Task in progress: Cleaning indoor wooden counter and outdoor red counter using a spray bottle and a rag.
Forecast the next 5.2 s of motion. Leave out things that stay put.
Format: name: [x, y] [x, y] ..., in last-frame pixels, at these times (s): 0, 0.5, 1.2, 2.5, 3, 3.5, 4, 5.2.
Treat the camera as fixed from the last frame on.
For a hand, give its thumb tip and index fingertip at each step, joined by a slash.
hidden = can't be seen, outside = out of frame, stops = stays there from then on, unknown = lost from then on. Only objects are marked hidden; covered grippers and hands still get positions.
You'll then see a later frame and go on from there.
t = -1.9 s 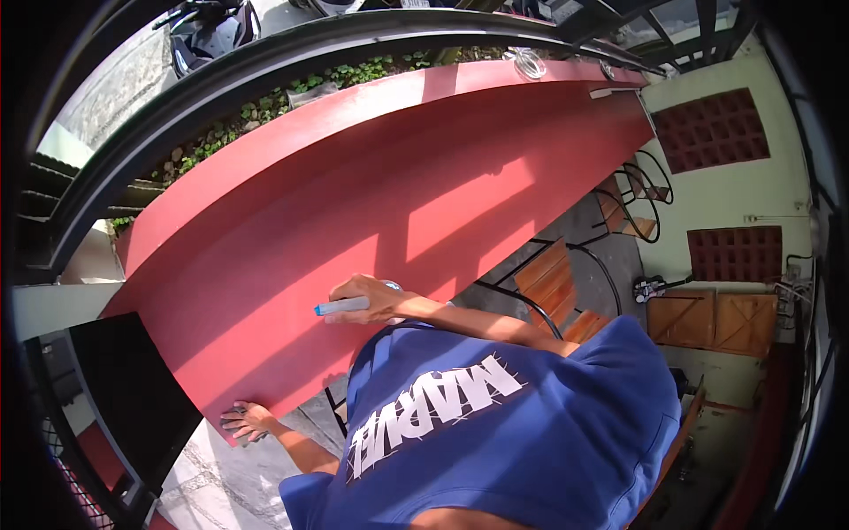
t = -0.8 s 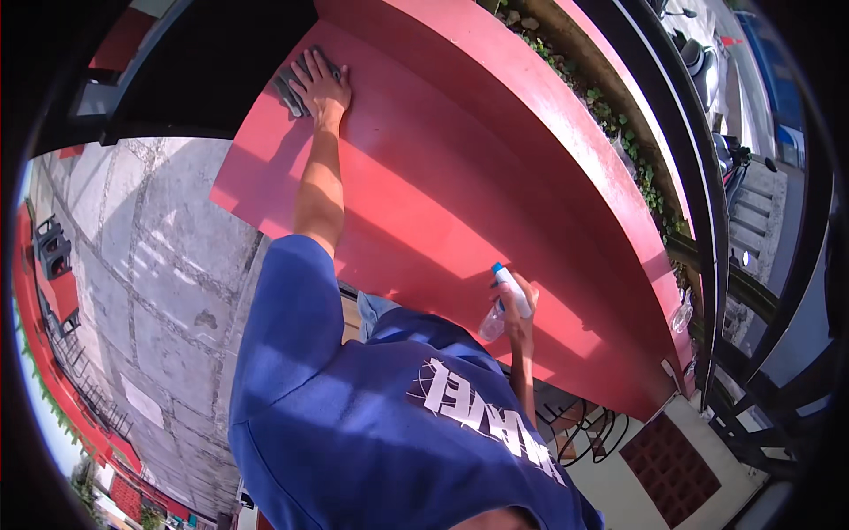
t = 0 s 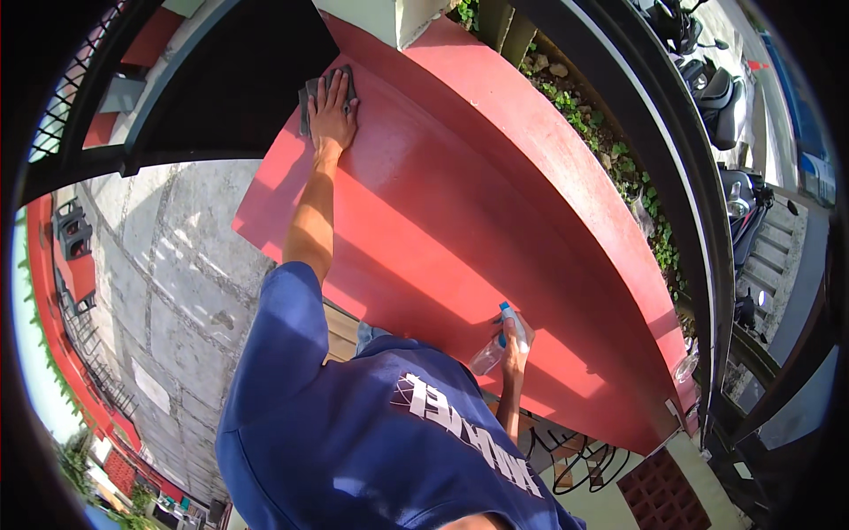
gray cleaning rag: [326, 101] [470, 261] [435, 319] [512, 334] [454, 203] [532, 282] [515, 378] [578, 325]
clear spray bottle with blue nozzle: [500, 341] [500, 350] [494, 394] [519, 428] [518, 411] [518, 411] [525, 428] [532, 448]
left hand: [356, 97]/[346, 72] [484, 301]/[498, 271] [451, 347]/[460, 324] [521, 357]/[532, 336] [485, 208]/[474, 183] [524, 304]/[545, 291] [500, 402]/[519, 394] [571, 338]/[563, 321]
right hand: [509, 316]/[497, 321] [508, 331]/[498, 328] [499, 377]/[491, 374] [538, 416]/[525, 406] [537, 398]/[524, 389] [536, 399]/[522, 391] [539, 415]/[530, 410] [550, 443]/[541, 435]

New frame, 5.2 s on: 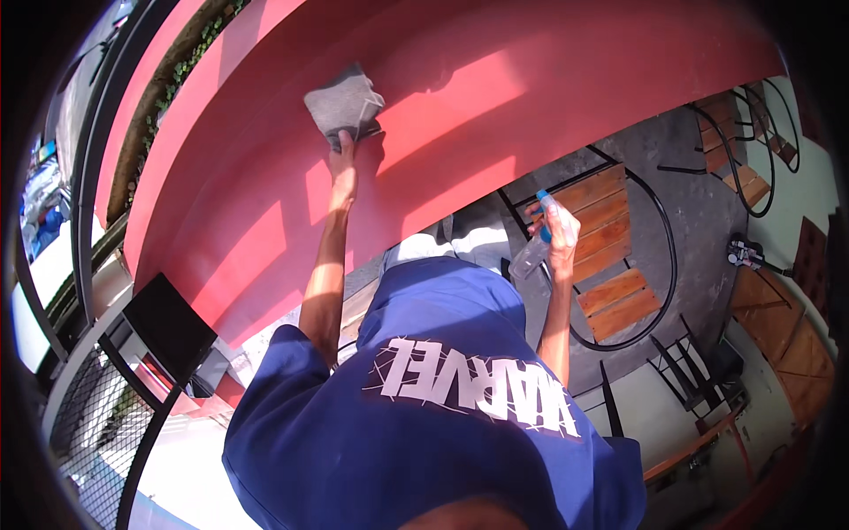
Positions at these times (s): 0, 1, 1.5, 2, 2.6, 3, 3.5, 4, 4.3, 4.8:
gray cleaning rag: [344, 107] [481, 185] [349, 70] [367, 91] [382, 134] [358, 64] [428, 78] [508, 152] [426, 32] [486, 54]
clear spray bottle with blue nozzle: [539, 238] [515, 258] [521, 258] [524, 251] [512, 243] [518, 254] [531, 241] [589, 221] [623, 210] [616, 214]
left hand: [334, 130]/[346, 122] [498, 217]/[507, 192] [369, 79]/[362, 54] [344, 106]/[340, 99] [405, 150]/[398, 122] [389, 62]/[371, 40] [450, 92]/[453, 64] [522, 184]/[534, 159] [457, 36]/[445, 14] [508, 66]/[509, 40]
right hand: [553, 204]/[536, 207] [526, 230]/[514, 233] [530, 230]/[517, 233] [536, 222]/[521, 221] [516, 212]/[506, 217] [527, 225]/[515, 226] [542, 212]/[527, 215] [601, 189]/[582, 193] [627, 181]/[616, 183] [628, 184]/[611, 183]

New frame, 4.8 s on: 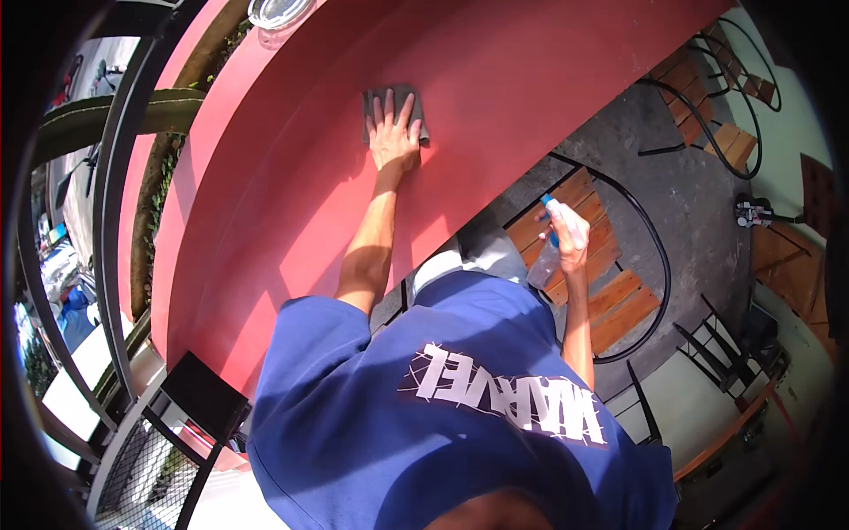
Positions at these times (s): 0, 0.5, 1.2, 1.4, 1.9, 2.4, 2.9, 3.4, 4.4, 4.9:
gray cleaning rag: [394, 117] [467, 171] [469, 161] [467, 154] [479, 133] [384, 56] [502, 97] [514, 120] [491, 133] hidden
clear spray bottle with blue nozzle: [552, 242] [524, 256] [573, 176] [586, 142] [607, 129] [622, 127] [622, 127] [630, 156] [649, 132] [656, 149]
left hand: [419, 120]/[411, 94] [491, 194]/[495, 166] [499, 168]/[482, 142] [495, 161]/[479, 133] [511, 135]/[487, 115] [422, 48]/[394, 35] [529, 102]/[514, 76] [538, 133]/[529, 104] [513, 153]/[507, 124] unknown
right hand: [557, 208]/[543, 210] [518, 220]/[510, 229] [560, 144]/[549, 155] [570, 112]/[561, 126] [591, 97]/[581, 112] [607, 99]/[598, 112] [609, 96]/[601, 110] [632, 122]/[620, 135] [681, 105]/[657, 107] [691, 130]/[668, 128]

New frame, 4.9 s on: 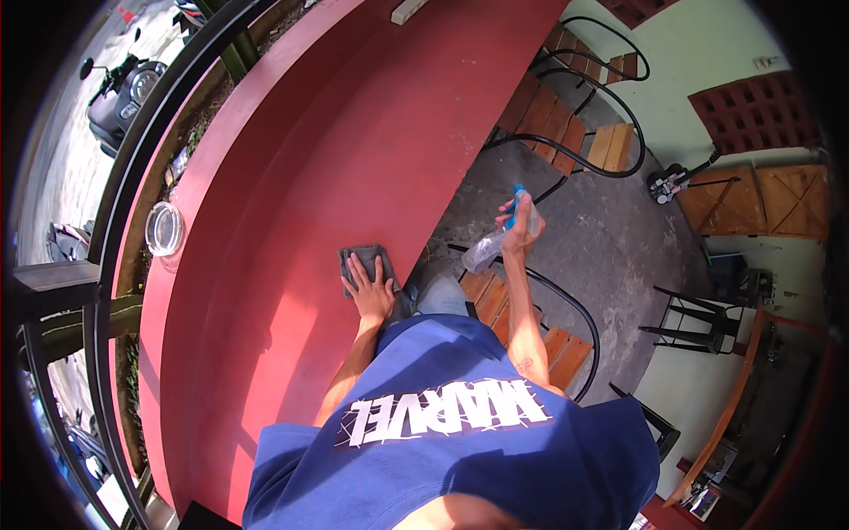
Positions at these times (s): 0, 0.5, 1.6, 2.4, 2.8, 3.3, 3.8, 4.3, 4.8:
gray cleaning rag: hidden hidden [369, 230] [415, 204] [387, 158] [350, 113] [391, 106] [440, 106] [484, 109]
clear spray bottle with blue nozzle: [501, 232] [507, 233] [480, 269] [498, 195] [530, 158] [534, 170] [537, 173] [551, 125] [566, 117]
right hand: [528, 195]/[509, 202] [535, 196]/[514, 201] [474, 240]/[470, 255] [492, 162]/[485, 178] [526, 133]/[518, 146] [529, 145]/[522, 158] [534, 146]/[525, 160] [547, 105]/[540, 116] [565, 97]/[553, 107]

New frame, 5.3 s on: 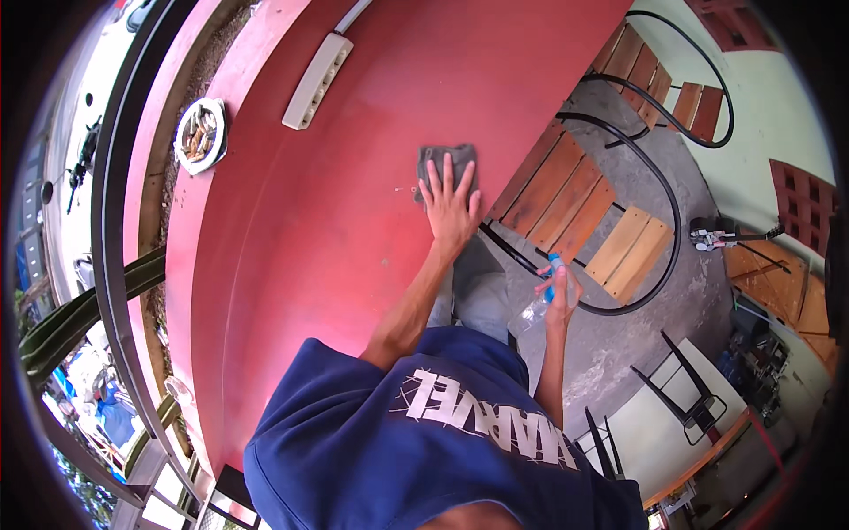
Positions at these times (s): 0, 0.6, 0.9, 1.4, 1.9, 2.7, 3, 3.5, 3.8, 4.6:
gray cleaning rag: [446, 172] [482, 144] [471, 158] [473, 181] [660, 327] [721, 215] [702, 188] [683, 155] [626, 140] [557, 78]
clear spray bottle with blue nozzle: [545, 295] [540, 293] [560, 301] [635, 364] [671, 382] [749, 242] [733, 173] [709, 104] [675, 86] [650, 44]
left hand: [478, 191]/[471, 164] [510, 172]/[505, 140] [496, 190]/[496, 152] [489, 192]/[479, 172] [664, 319]/[661, 312] [723, 222]/[716, 207] [706, 200]/[693, 187] [686, 162]/[672, 154] [627, 146]/[613, 142] [584, 71]/[555, 53]
right hand: [561, 264]/[544, 265] [551, 268]/[536, 270] [580, 275]/[561, 268] [663, 353]/[648, 340] [691, 380]/[682, 365] [760, 228]/[746, 218] [739, 152]/[724, 152] [708, 78]/[693, 86] [662, 69]/[652, 80] [632, 31]/[630, 44]

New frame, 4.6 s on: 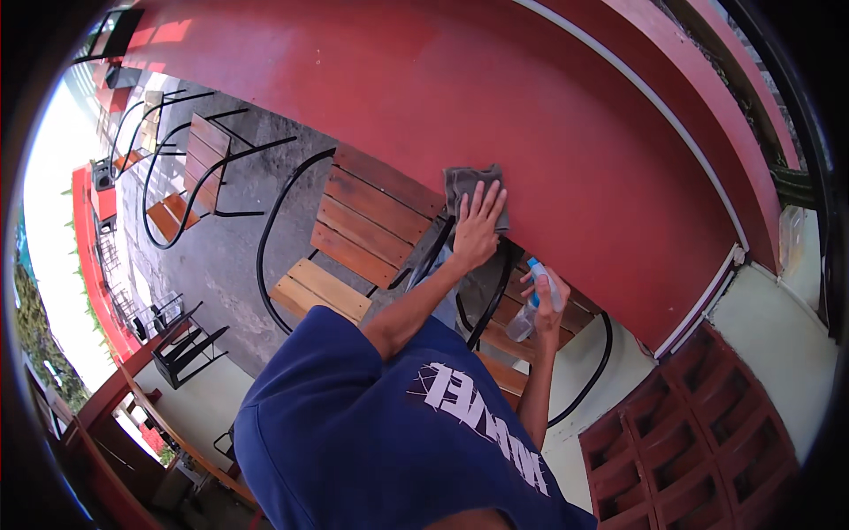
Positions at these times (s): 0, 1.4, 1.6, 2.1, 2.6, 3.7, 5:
gray cleaning rag: [475, 195] [450, 93] [406, 73] [567, 148] [497, 54] [549, 232] [640, 170]
clear spray bottle with blue nozzle: [532, 301] [556, 306] [553, 313] [561, 296] [555, 321] [505, 376] [542, 354]
left hand: [494, 230]/[504, 191] [467, 101]/[463, 72] [430, 63]/[409, 45] [582, 178]/[599, 157] [536, 70]/[521, 38] [539, 266]/[565, 253] [643, 200]/[662, 187]
right hand: [542, 274]/[528, 275] [582, 284]/[560, 274] [581, 294]/[561, 280] [590, 273]/[568, 262] [582, 303]/[561, 295] [534, 369]/[521, 352] [573, 362]/[561, 338]

